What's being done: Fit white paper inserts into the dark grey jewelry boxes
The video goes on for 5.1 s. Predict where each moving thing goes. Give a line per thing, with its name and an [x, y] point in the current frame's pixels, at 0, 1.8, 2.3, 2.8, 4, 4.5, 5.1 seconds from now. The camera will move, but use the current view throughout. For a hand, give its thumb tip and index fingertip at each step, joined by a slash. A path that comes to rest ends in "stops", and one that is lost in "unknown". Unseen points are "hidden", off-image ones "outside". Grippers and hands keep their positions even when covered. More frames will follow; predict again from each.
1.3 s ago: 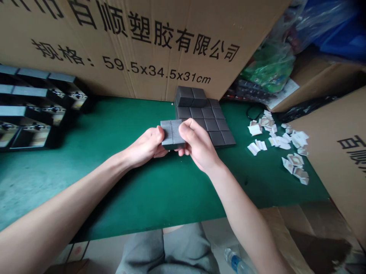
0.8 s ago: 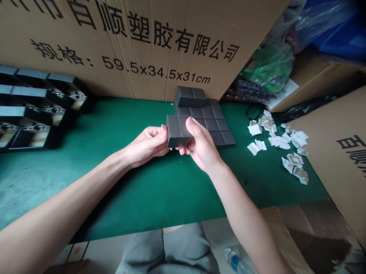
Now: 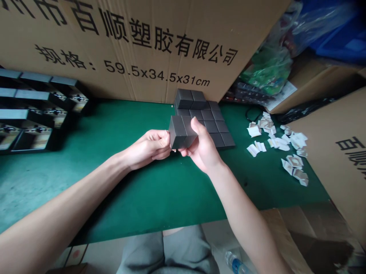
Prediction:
closed dark grey jewelry box: [182, 132] [209, 99] stops
left hand: [174, 140]/[158, 151] [190, 158]/[188, 160] [170, 133]/[151, 146] [155, 123]/[141, 138] [147, 120]/[146, 124] [112, 153]/[115, 143] [60, 181]/[41, 153]
right hand: [195, 114]/[180, 134] [237, 157]/[233, 150] unknown

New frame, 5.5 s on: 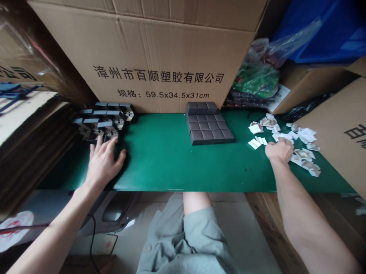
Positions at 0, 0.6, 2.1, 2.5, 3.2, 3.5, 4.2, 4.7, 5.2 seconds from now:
open dark grey jewelry box: [108, 132] [163, 129] [167, 124] [167, 124] [168, 124] [168, 124] [170, 127] [170, 128] [168, 125]
white paper insert: [255, 129] [255, 129] [255, 129] [255, 129] [255, 129] [255, 129] [255, 129] [239, 132] [236, 127]
bunch of folded white paper inserts: [265, 123] [265, 123] hidden [250, 128] [243, 131] [247, 132] [208, 119] stops
left hand: [125, 149]/[118, 138] [167, 140]/[170, 138] [171, 124]/[167, 114] [171, 123]/[167, 114] [171, 124]/[167, 113] [171, 126]/[167, 113] [169, 126]/[170, 116] [170, 127]/[171, 120] [170, 122]/[170, 120]

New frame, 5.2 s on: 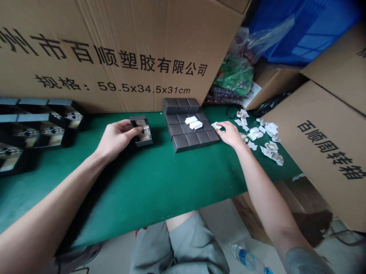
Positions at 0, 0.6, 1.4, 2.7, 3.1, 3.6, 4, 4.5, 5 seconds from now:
open dark grey jewelry box: [142, 131] [144, 134] [141, 129] [145, 132] [146, 131] [146, 131] [147, 133] [147, 134] [151, 133]
white paper insert: [216, 126] [170, 125] [144, 132] [142, 137] [145, 135] [144, 135] [145, 137] [145, 139] [148, 137]
left hand: [145, 128]/[144, 124] [146, 124]/[150, 125] [132, 134]/[140, 121] [149, 143]/[150, 119] [150, 142]/[150, 119] [149, 145]/[150, 116] [150, 145]/[153, 119] [152, 143]/[156, 123] [155, 141]/[157, 128]
right hand: [217, 129]/[215, 125] [184, 124]/[179, 125] [152, 130]/[150, 133] [152, 139]/[147, 140] [152, 139]/[148, 139] [149, 139]/[148, 143] [148, 143]/[148, 143] [152, 142]/[148, 139] [156, 138]/[150, 137]

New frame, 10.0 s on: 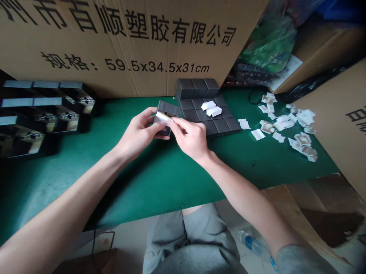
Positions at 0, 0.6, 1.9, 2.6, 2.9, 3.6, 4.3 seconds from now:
open dark grey jewelry box: [166, 118] [166, 119] [173, 127] [172, 126] [171, 127] [168, 127] [166, 123]
white paper insert: [164, 118] [162, 118] [167, 127] [169, 126] [169, 126] [170, 125] [167, 121]
left hand: [172, 122]/[169, 116] [173, 123]/[169, 119] [173, 136]/[169, 126] [164, 131]/[172, 117] [162, 130]/[171, 117] [167, 136]/[172, 116] [157, 121]/[163, 113]
right hand: [169, 122]/[166, 123] [168, 123]/[166, 125] [168, 122]/[170, 118] [182, 122]/[171, 105] [181, 121]/[165, 108] [181, 121]/[165, 107] [178, 120]/[170, 112]

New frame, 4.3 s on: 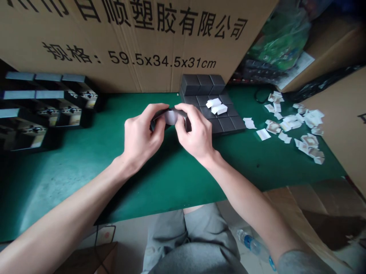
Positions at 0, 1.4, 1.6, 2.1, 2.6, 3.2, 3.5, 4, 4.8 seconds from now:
left hand: [161, 117]/[167, 109] [162, 126]/[172, 112] [163, 126]/[173, 112] [163, 124]/[172, 114] [162, 125]/[172, 116] [162, 124]/[170, 118] [162, 122]/[171, 118] [161, 124]/[171, 117] [164, 124]/[172, 117]

